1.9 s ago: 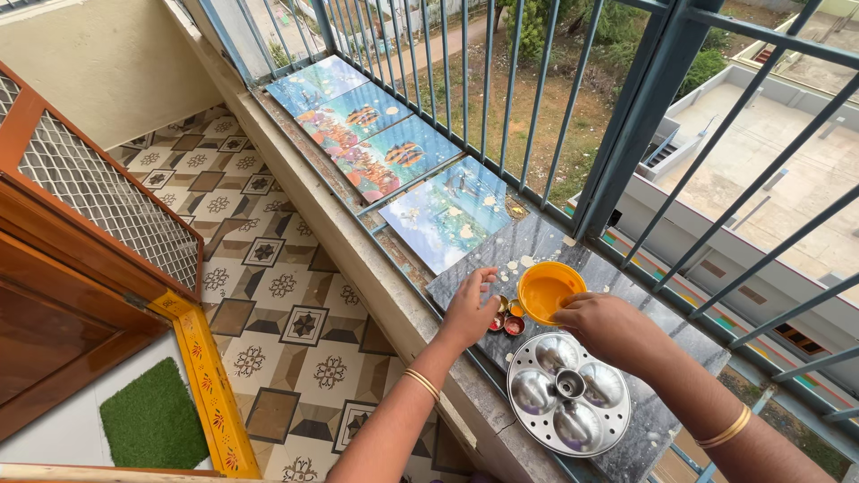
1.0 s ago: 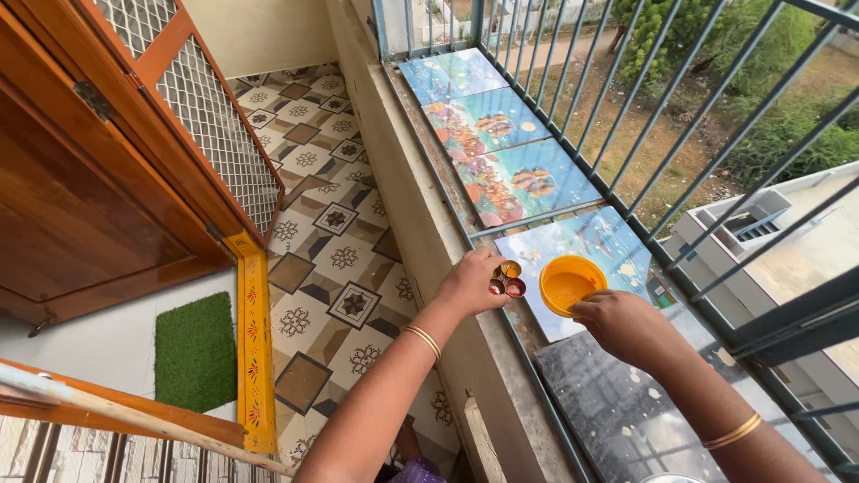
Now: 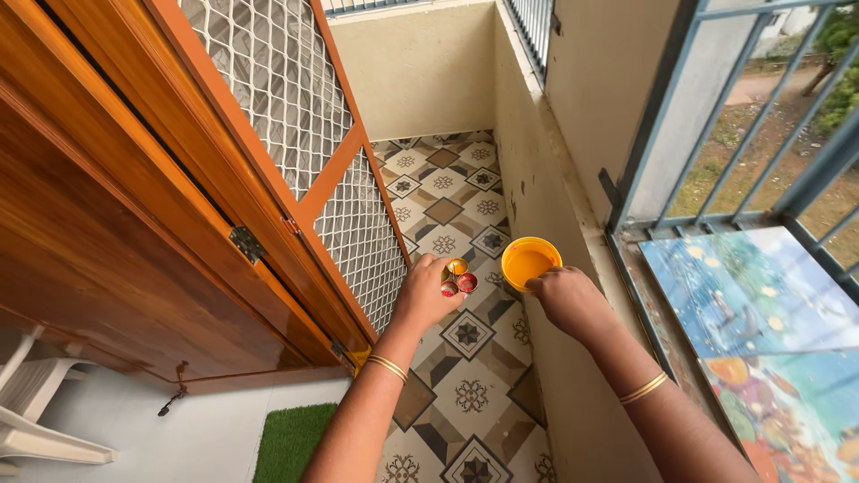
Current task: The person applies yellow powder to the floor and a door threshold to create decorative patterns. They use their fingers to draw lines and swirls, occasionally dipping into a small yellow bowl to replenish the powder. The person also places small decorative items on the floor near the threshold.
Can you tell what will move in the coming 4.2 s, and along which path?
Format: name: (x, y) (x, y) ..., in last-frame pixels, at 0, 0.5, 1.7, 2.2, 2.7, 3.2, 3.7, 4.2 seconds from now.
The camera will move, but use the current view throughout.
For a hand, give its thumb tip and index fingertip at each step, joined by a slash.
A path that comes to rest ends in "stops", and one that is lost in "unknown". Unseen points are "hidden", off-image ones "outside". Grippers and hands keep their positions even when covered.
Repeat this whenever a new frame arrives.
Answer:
small yellow bowl: (532, 264) (468, 163) (400, 23) (350, 27) (273, 34) (194, 43) (132, 46) (64, 67)
small four-cup metal powder holder: (456, 278) (420, 168) (366, 50) (313, 43) (252, 54) (180, 64) (119, 75) (68, 111)
left hand: (463, 295)/(451, 259) (426, 178)/(414, 158) (370, 55)/(359, 47) (318, 48)/(306, 43) (259, 58)/(244, 57) (188, 69)/(171, 65) (128, 79)/(110, 77) (78, 114)/(59, 115)
right hand: (549, 294)/(541, 294) (474, 180)/(470, 178) (407, 30)/(404, 31) (356, 31)/(355, 32) (284, 36)/(278, 37) (205, 44)/(200, 46) (143, 48)/(139, 50) (76, 68)/(71, 70)

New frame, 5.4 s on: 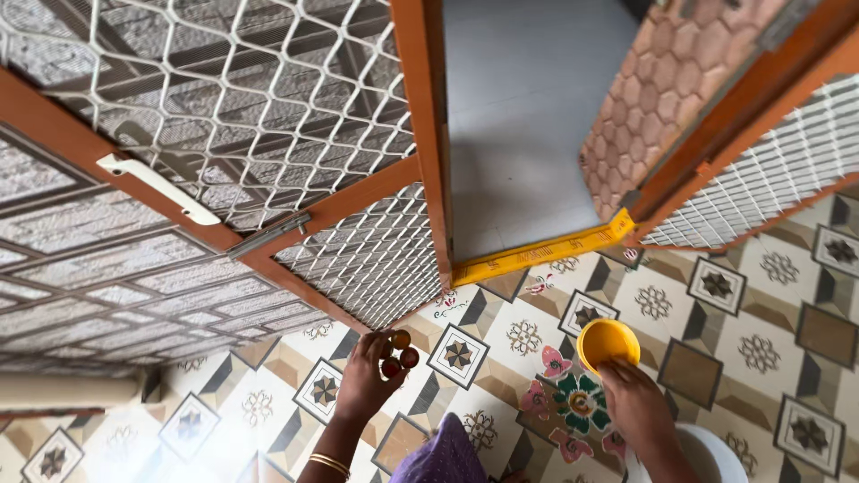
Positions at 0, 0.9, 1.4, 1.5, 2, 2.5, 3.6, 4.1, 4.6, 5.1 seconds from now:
small yellow bowl: (608, 346) (535, 296) (520, 295) (515, 296) (500, 294) (491, 287) (475, 286) (470, 296) (462, 307) (463, 307)
small four-cup metal powder holder: (397, 354) (443, 304) (467, 306) (465, 307) (457, 302) stops
left hand: (404, 375)/(388, 334) (447, 315)/(433, 289) (468, 313)/(462, 298) (466, 314)/(460, 299) (462, 307)/(453, 295) (482, 287)/(480, 283) (466, 285)/(462, 284) (461, 295)/(457, 294) (453, 307)/(452, 305) (453, 306)/(452, 305)
right hand: (608, 382)/(603, 367) (543, 315)/(536, 307) (526, 306)/(521, 302) (521, 307)/(516, 301) (508, 299)/(503, 300) (502, 295)/(497, 295) (494, 278)/(495, 266) (505, 272)/(513, 254) (461, 280)/(455, 268) (477, 289)/(465, 288)

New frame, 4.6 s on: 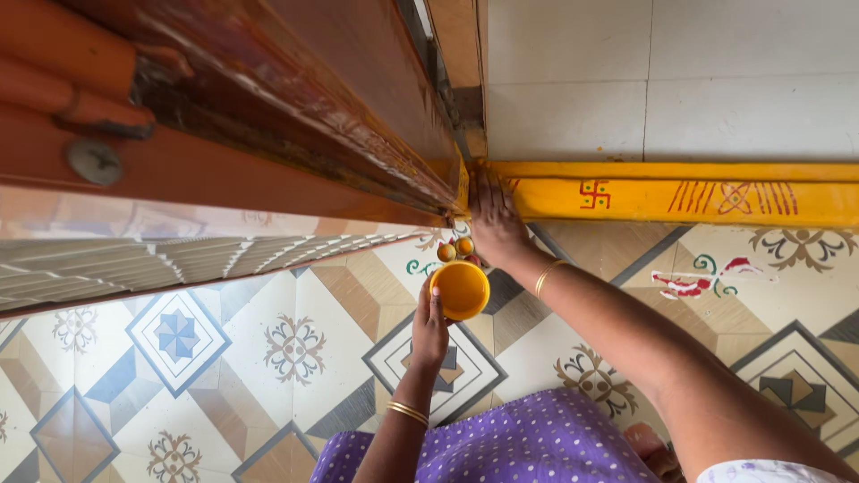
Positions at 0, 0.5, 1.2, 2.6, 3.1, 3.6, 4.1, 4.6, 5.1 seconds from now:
small yellow bowl: (459, 290) (460, 291) (517, 251) (658, 272) (758, 268) (774, 275) stops
left hand: (433, 289)/(438, 272) (434, 288)/(439, 272) (499, 250)/(499, 234) (631, 257)/(625, 244) (712, 261)/(708, 245) (657, 269)/(678, 231) (657, 303)/(681, 236) (655, 304)/(679, 235) (669, 301)/(689, 238)
right hand: (481, 216)/(475, 178) (519, 235)/(494, 223) (528, 261)/(520, 256) (817, 227)/outside (743, 277)/(736, 262) outside outside outside (831, 215)/outside

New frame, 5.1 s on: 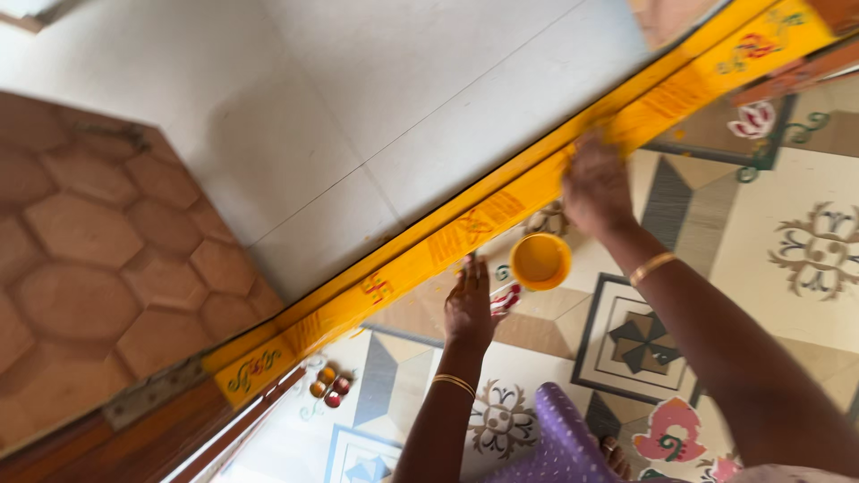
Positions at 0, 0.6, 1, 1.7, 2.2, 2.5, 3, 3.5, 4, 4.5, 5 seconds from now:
left hand: (501, 315)/(479, 259) (387, 317)/(376, 304) (331, 373)/(330, 362) (333, 414)/(324, 385) (347, 405)/(329, 385) (359, 393)/(344, 375) (383, 368)/(375, 349) (372, 371)/(365, 355) (354, 392)/(347, 376) (336, 397)/(329, 383) (346, 386)/(340, 370)
right hand: (563, 177)/(580, 143) (463, 257)/(478, 214) (396, 326)/(366, 293) (402, 312)/(377, 314) (408, 318)/(388, 312) (383, 316)/(355, 319) (551, 258)/(548, 241) (525, 261)/(521, 251) (486, 256)/(464, 258) (479, 270)/(464, 267) (405, 339)/(377, 317)

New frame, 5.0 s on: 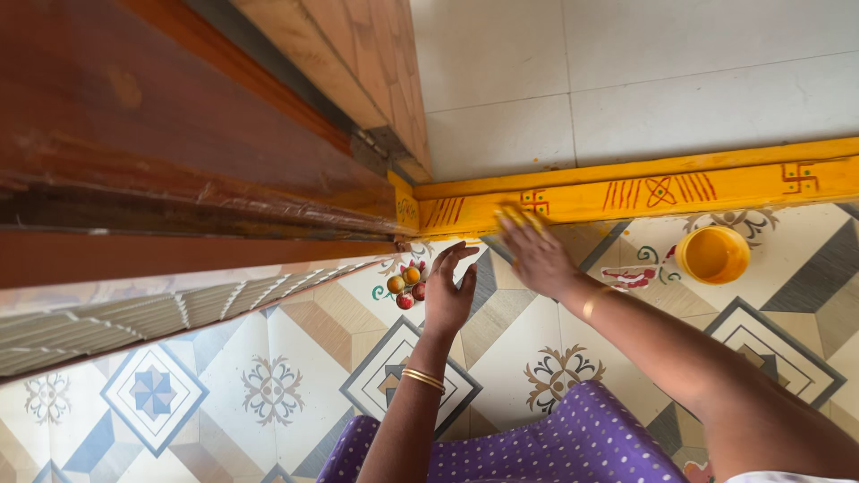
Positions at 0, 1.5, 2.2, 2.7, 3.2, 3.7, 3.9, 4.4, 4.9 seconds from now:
small yellow bowl: (713, 255) (713, 255) (713, 255) (713, 255) (713, 255) (713, 255) (719, 251) (765, 219) (707, 212)
left hand: (473, 266)/(474, 250) (512, 251)/(516, 234) (495, 178)/(498, 159) (509, 180)/(509, 162) (598, 266)/(602, 247) (683, 261)/(672, 233) (695, 253)/(692, 228) (725, 223)/(718, 194) (671, 218)/(662, 189)
right hand: (518, 263)/(503, 231) (572, 206)/(593, 221) (584, 195)/(608, 196) (535, 193)/(556, 184) (727, 254)/(714, 235) (697, 261)/(687, 256) (699, 260)/(693, 255) (827, 208)/(832, 188) (800, 191)/(852, 182)

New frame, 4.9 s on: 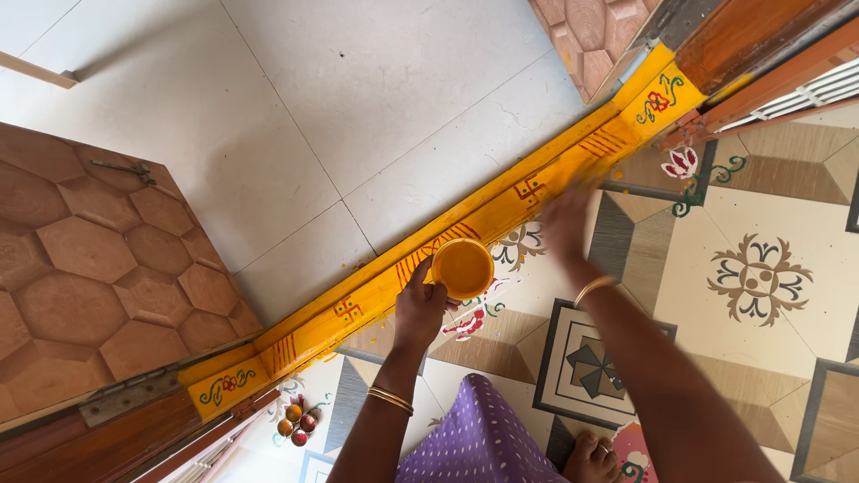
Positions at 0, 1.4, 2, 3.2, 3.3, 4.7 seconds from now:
small yellow bowl: (462, 268) (373, 317) (366, 332) (386, 347) (380, 344) (418, 318)
left hand: (442, 283)/(433, 256) (359, 336)/(349, 312) (356, 348)/(345, 323) (375, 358)/(366, 332) (367, 359)/(358, 333) (401, 335)/(394, 305)
right hand: (551, 195)/(585, 169) (463, 292)/(471, 255) (465, 311)/(440, 282) (512, 249)/(503, 235) (528, 231)/(530, 216) (540, 156)/(558, 134)

